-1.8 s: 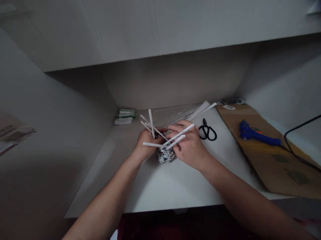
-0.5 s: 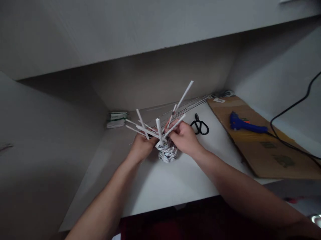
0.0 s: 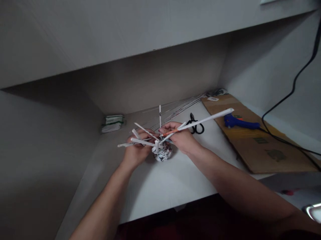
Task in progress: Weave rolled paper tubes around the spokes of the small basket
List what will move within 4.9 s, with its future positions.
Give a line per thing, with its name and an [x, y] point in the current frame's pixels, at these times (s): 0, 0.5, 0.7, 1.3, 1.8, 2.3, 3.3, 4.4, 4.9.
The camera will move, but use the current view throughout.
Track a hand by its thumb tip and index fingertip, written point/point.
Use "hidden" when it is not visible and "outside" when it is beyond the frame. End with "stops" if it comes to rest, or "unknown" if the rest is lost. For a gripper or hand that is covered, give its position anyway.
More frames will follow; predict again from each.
small woven paper basket with tube spokes: [162, 151] [163, 160] [163, 164] [161, 166] [161, 168] [151, 153] [153, 154] [156, 155] [157, 155]
left hand: [157, 139]/[158, 139] [160, 144]/[157, 143] [159, 145]/[157, 145] [161, 150]/[156, 147] [160, 151]/[157, 151] [148, 138]/[149, 138] [147, 137]/[152, 137] [152, 140]/[155, 140] [151, 141]/[155, 138]
right hand: [158, 130]/[162, 131] [155, 135]/[158, 135] [155, 137]/[156, 137] [155, 141]/[154, 142] [155, 145]/[153, 145] [158, 146]/[160, 145] [154, 137]/[156, 132] [157, 138]/[157, 138] [158, 139]/[158, 138]

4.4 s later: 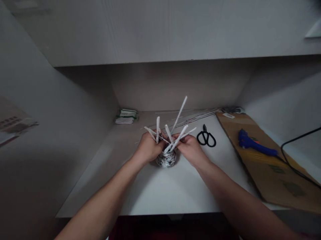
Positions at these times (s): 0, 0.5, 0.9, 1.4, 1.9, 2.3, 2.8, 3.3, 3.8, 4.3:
small woven paper basket with tube spokes: [167, 157] [167, 157] [168, 158] [172, 154] [169, 153] stops
left hand: [164, 141]/[168, 142] [163, 142]/[168, 140] [165, 143]/[169, 141] [168, 140]/[171, 139] [166, 141]/[169, 141] [164, 141]/[168, 140] [161, 150]/[169, 139] [167, 141]/[167, 139] [168, 137]/[168, 136] [168, 140]/[166, 140]
right hand: [170, 140]/[170, 141] [172, 141]/[171, 141] [174, 143]/[172, 144] [176, 137]/[178, 136] [173, 142]/[170, 134] [172, 142]/[170, 138] [172, 140]/[174, 142] [172, 142]/[172, 142] [172, 143]/[174, 145] [172, 145]/[175, 143]

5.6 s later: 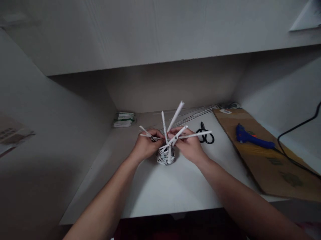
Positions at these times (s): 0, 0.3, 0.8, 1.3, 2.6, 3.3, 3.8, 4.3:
small woven paper basket with tube spokes: [166, 154] [165, 153] [167, 154] [172, 155] stops

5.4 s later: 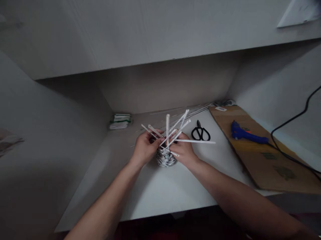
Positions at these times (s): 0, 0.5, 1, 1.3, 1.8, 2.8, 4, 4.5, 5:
right hand: [164, 141]/[170, 140] [164, 141]/[168, 138] [167, 138]/[167, 138] [164, 140]/[166, 137] [164, 138]/[168, 136] [168, 135]/[171, 134] [166, 140]/[164, 136] [169, 141]/[169, 140] [167, 141]/[169, 140]

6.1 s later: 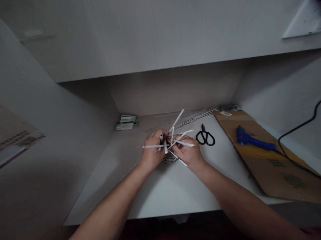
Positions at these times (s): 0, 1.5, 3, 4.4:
right hand: [172, 143]/[167, 143] [173, 137]/[175, 137] [174, 145]/[171, 136] [174, 141]/[172, 143]

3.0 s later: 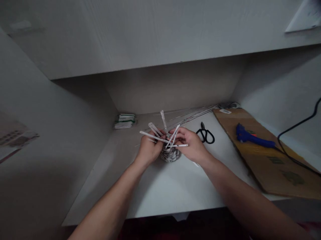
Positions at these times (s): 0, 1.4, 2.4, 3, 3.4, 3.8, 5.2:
left hand: [164, 137]/[166, 136] [160, 141]/[168, 136] [164, 139]/[168, 137] [168, 142]/[171, 142] [168, 144]/[173, 147] [166, 142]/[166, 137] [169, 142]/[168, 141]
right hand: [173, 143]/[170, 134] [173, 139]/[171, 141] [173, 136]/[173, 135] [172, 136]/[174, 136] [173, 135]/[174, 137] [172, 142]/[170, 135] [173, 138]/[176, 140]

